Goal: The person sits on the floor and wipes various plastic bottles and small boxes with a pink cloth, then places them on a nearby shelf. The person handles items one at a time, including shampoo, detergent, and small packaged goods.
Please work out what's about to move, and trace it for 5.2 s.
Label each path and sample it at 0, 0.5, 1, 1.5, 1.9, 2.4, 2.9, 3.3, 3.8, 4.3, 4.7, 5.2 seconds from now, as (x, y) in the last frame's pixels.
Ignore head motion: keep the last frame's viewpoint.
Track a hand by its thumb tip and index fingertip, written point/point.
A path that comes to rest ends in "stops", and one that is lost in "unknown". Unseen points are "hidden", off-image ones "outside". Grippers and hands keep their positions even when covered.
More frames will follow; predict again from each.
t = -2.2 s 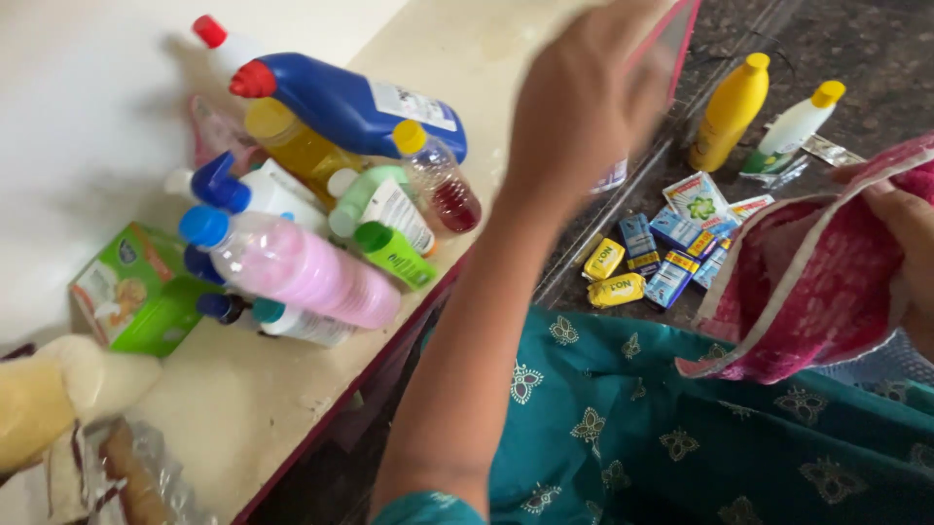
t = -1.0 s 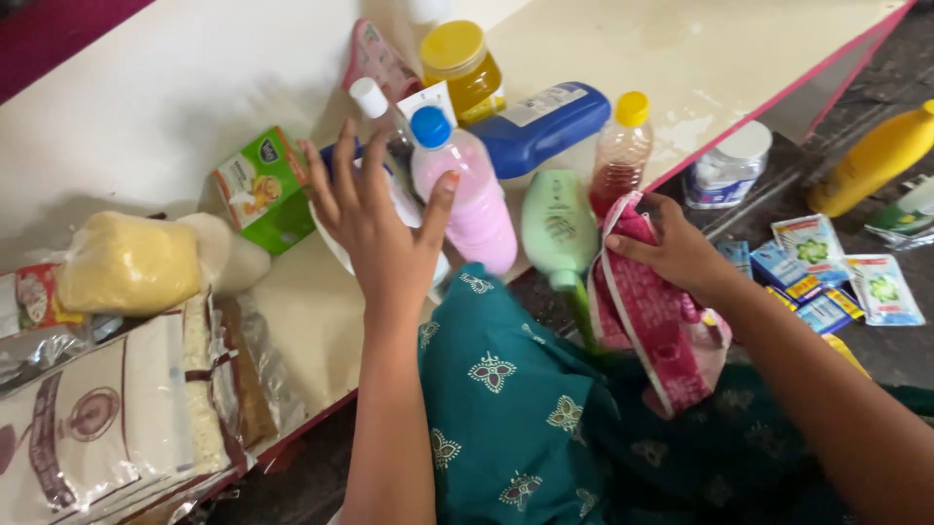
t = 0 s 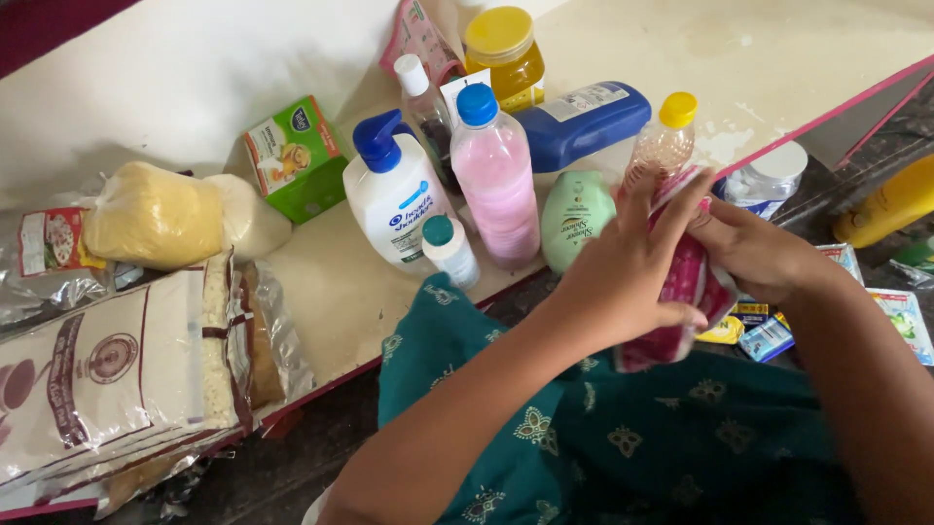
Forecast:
pink cloth: (683, 277) (589, 394) (596, 398) (580, 370) (572, 343) (581, 337) (582, 338) (582, 337) (588, 344) stops
dark blue cleaner bottle with red cap: (574, 125) (574, 125) (574, 115) (587, 63) (655, 54) (647, 43) stops
small yellow-capped bottle of red liquid: (661, 149) (661, 149) (661, 149) (661, 149) (661, 149) (657, 160) (549, 87) (534, 95) (515, 104) stops
mint green powder bottle: (575, 222) (575, 222) (575, 222) (575, 222) (575, 222) (575, 222) (575, 222) (575, 222) (573, 228) (589, 93) (553, 88) (473, 80)
left hand: (698, 294)/(710, 173) (603, 378)/(657, 319) (615, 377)/(665, 341) (641, 367)/(674, 351) (638, 377)/(678, 360) (657, 374)/(687, 368) (660, 378)/(685, 374) (658, 380)/(684, 373) (659, 387)/(686, 376) (657, 390)/(690, 383) (655, 394)/(688, 375) (670, 385)/(702, 367)
right hand: (677, 207)/(653, 208) (707, 91)/(721, 72) (515, 177)/(504, 127) (574, 96)/(589, 14) (658, 15)/outside (661, 125)/(676, 89) (544, 68)/(555, 26) (547, 106)/(542, 53) (598, 287)/(545, 237) (580, 101)/(626, 80) (547, 118)/(586, 78) (466, 232)/(500, 135)

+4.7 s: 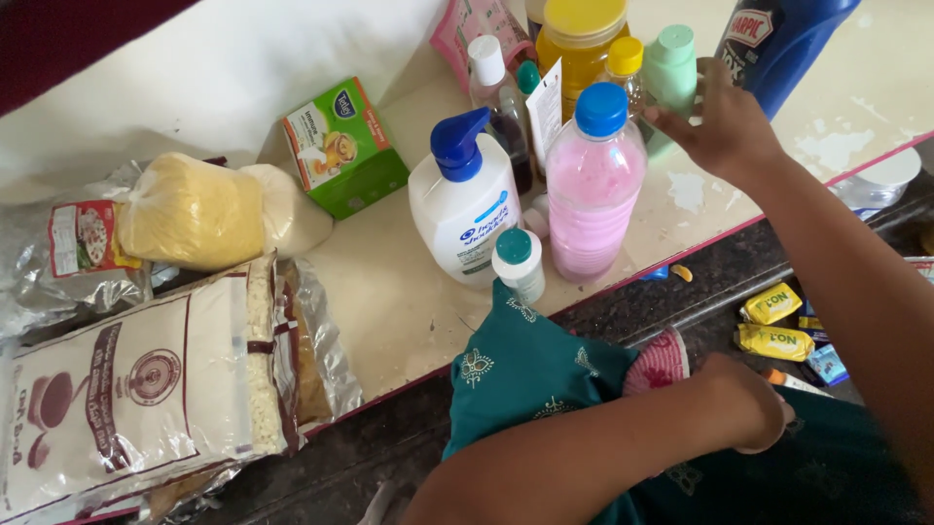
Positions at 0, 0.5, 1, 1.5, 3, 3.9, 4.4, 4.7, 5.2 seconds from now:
pink cloth: (658, 365) (660, 365) (664, 367) (661, 367) (662, 368) (699, 398) (811, 332) (823, 316) outside
blue-capped bottle of pink liquid: (594, 185) (592, 184) (699, 121) (697, 110) stops
small white bottle with teal cap: (518, 264) (518, 264) (518, 264) (518, 264) (520, 260) (556, 208) stops
left hand: (741, 436)/(776, 417) (756, 427)/(792, 408) (763, 429)/(784, 413) (756, 433)/(806, 410) (785, 446)/(812, 418) (786, 348)/(815, 319) (821, 264)/(804, 216) (753, 242)/(778, 249) (693, 377)/(686, 371)
right hand: (649, 118)/(698, 72) (564, 253)/(620, 141) (648, 171)/(736, 100) (644, 179)/(673, 154) (518, 300)/(520, 238) (678, 284)/(698, 268) (815, 329)/(871, 239) (877, 282)/(910, 215) outside

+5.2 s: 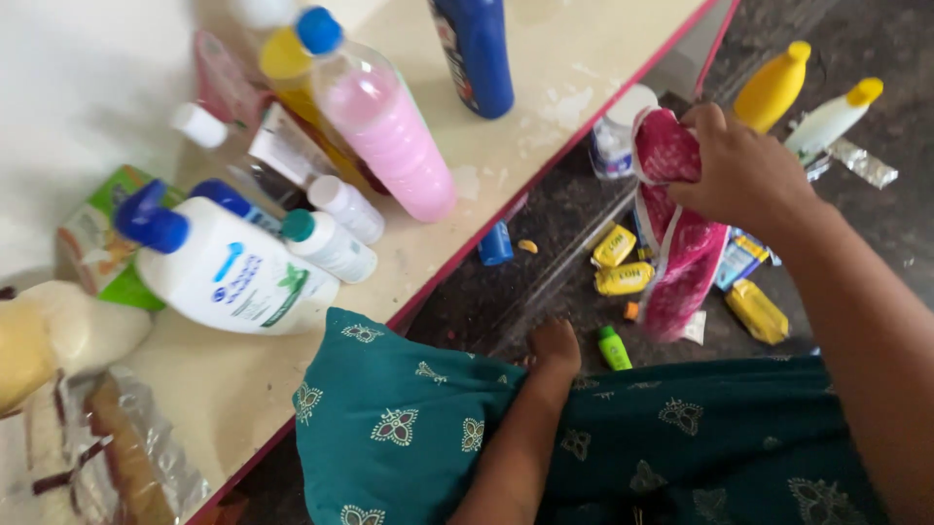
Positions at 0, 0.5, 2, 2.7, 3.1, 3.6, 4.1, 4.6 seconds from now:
pink cloth: (679, 226) (695, 219) (715, 229) (746, 163) (728, 172) (833, 161) (730, 162) (625, 231)
lime green tube: (613, 349) (613, 349) (636, 365) (658, 119) (718, 134) (794, 133) (719, 98) (557, 171)
left hand: (567, 335)/(563, 332) (612, 345)/(610, 318) (609, 382)/(614, 359) (649, 158)/(610, 126) (688, 188)/(683, 141) (767, 196)/(750, 145) (657, 137)/(639, 139) (564, 139)/(536, 98)
right hand: (669, 197)/(696, 125) (699, 215)/(710, 148) (716, 220)/(715, 163) (790, 119)/(818, 97) (715, 152)/(770, 109) outside/(850, 61) (702, 169)/(701, 144) (607, 190)/(595, 177)

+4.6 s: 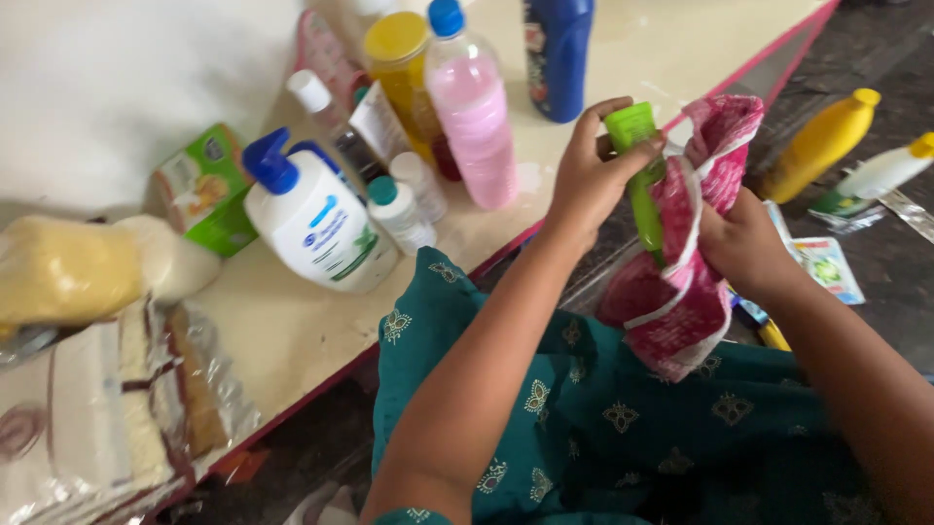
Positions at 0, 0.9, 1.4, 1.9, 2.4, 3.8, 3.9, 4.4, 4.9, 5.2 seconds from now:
pink cloth: (693, 241) (640, 242) (642, 243) (650, 246) (657, 249) (764, 232) (760, 231) (745, 223) (751, 233) (778, 240)
dark blue cleaner bottle with red cap: (558, 51) (558, 51) (558, 51) (558, 51) (558, 51) (556, 22) (553, 23) (504, 22) (532, 47) (532, 47)
lime green tube: (641, 175) (452, 180) (438, 195) (437, 184) (438, 183) (446, 178) stops
left hand: (654, 147)/(631, 109) (444, 201)/(447, 162) (419, 174)/(421, 153) (429, 172)/(413, 151) (430, 171)/(414, 140) (590, 39)/(516, 22) (590, 36)/(518, 23) (542, 41)/(468, 35) (589, 41)/(512, 9) (753, 143)/(775, 113)
right hand: (683, 200)/(671, 188) (622, 242)/(648, 172) (625, 246)/(646, 176) (633, 248)/(654, 182) (641, 249)/(662, 189) (749, 231)/(773, 190) (745, 230)/(769, 189) (731, 221)/(759, 187) (739, 231)/(763, 206) (785, 232)/(792, 224)

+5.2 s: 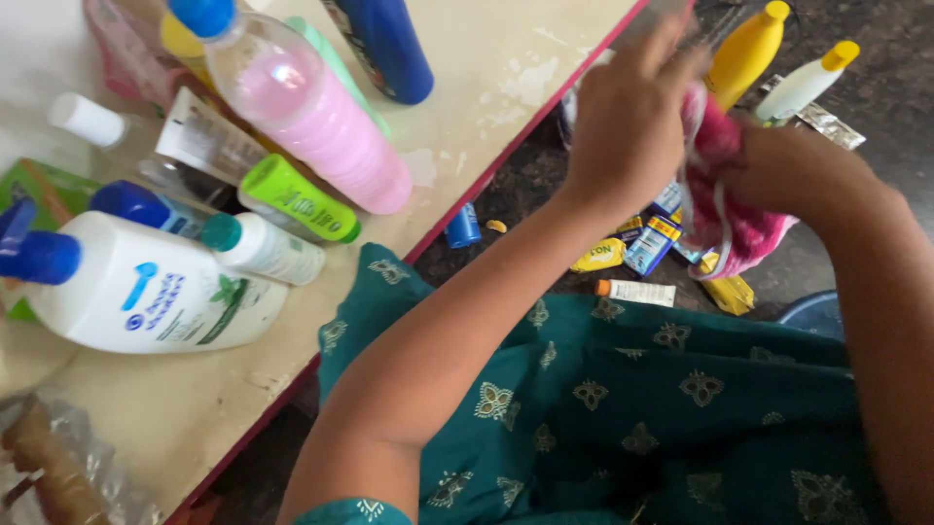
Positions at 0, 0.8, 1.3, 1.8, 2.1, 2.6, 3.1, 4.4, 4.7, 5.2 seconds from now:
pink cloth: (722, 197) (718, 169) (714, 156) (816, 134) (803, 136) (821, 157) outside (922, 48) (874, 112) (764, 104)
white tube with orange cap: (636, 293) (636, 293) (663, 291) (693, 169) (781, 78) (829, 85) (837, 89) (773, 192) (775, 115) (692, 65)
left hand: (672, 99)/(693, 56) (622, 306)/(636, 287) (634, 297)/(633, 294) (686, 163)/(664, 145) (695, 122)/(681, 91) (745, 150)/(746, 116) (761, 205)/(781, 107) (803, 196)/(797, 122) (746, 148)/(744, 114) (698, 141)/(694, 97)
right hand: (728, 188)/(735, 175) (721, 140)/(761, 127) (715, 143)/(755, 127) (810, 99)/(853, 102) outside/(850, 69) (825, 120)/(766, 107) (872, 59)/(882, 57) outside/(923, 32) outside/(914, 17) (728, 104)/(729, 85)

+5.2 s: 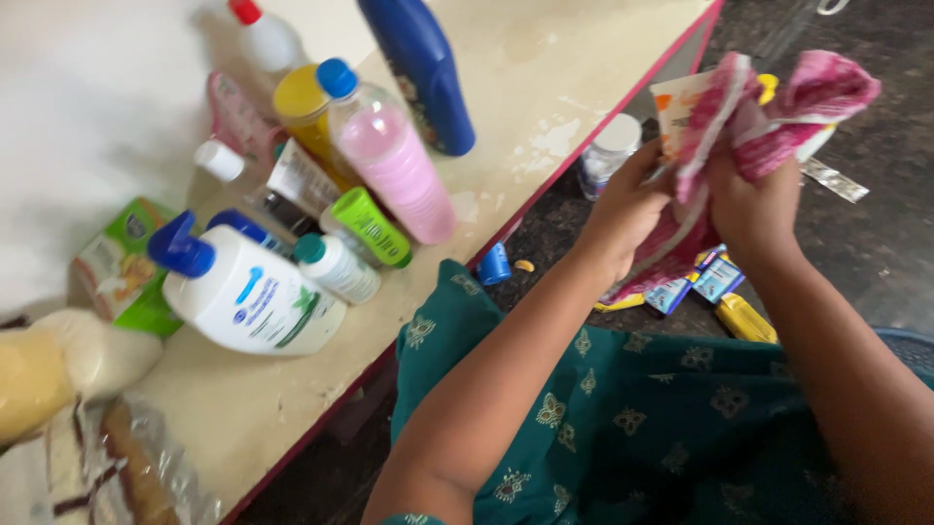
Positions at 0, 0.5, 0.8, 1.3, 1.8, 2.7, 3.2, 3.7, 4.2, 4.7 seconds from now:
pink cloth: (737, 146) (706, 160) (712, 185) (701, 176) (722, 169) (694, 225) (663, 229) (737, 166) (894, 101) (721, 167)
white tube with orange cap: (680, 117) (587, 149) (394, 228) (377, 261) (371, 255) stops
bright blue coconut oil bottle: (493, 264) hidden hidden hidden hidden (494, 246) (534, 218) (707, 137) (801, 242) (666, 121)
left hand: (689, 175)/(685, 141) (573, 175)/(553, 151) (401, 234)/(370, 209) (376, 262)/(355, 245) (345, 247)/(336, 225) (511, 251)/(471, 242) (557, 231)/(518, 230) (707, 227)/(687, 187) (767, 320)/(747, 266) (653, 134)/(668, 140)
right hand: (709, 146)/(709, 131) (677, 155)/(689, 137) (682, 168)/(699, 151) (685, 171)/(696, 156) (688, 170)/(707, 147) (693, 228)/(699, 207) (665, 228)/(669, 214) (713, 187)/(731, 146) outside/(926, 62) (687, 210)/(686, 195)

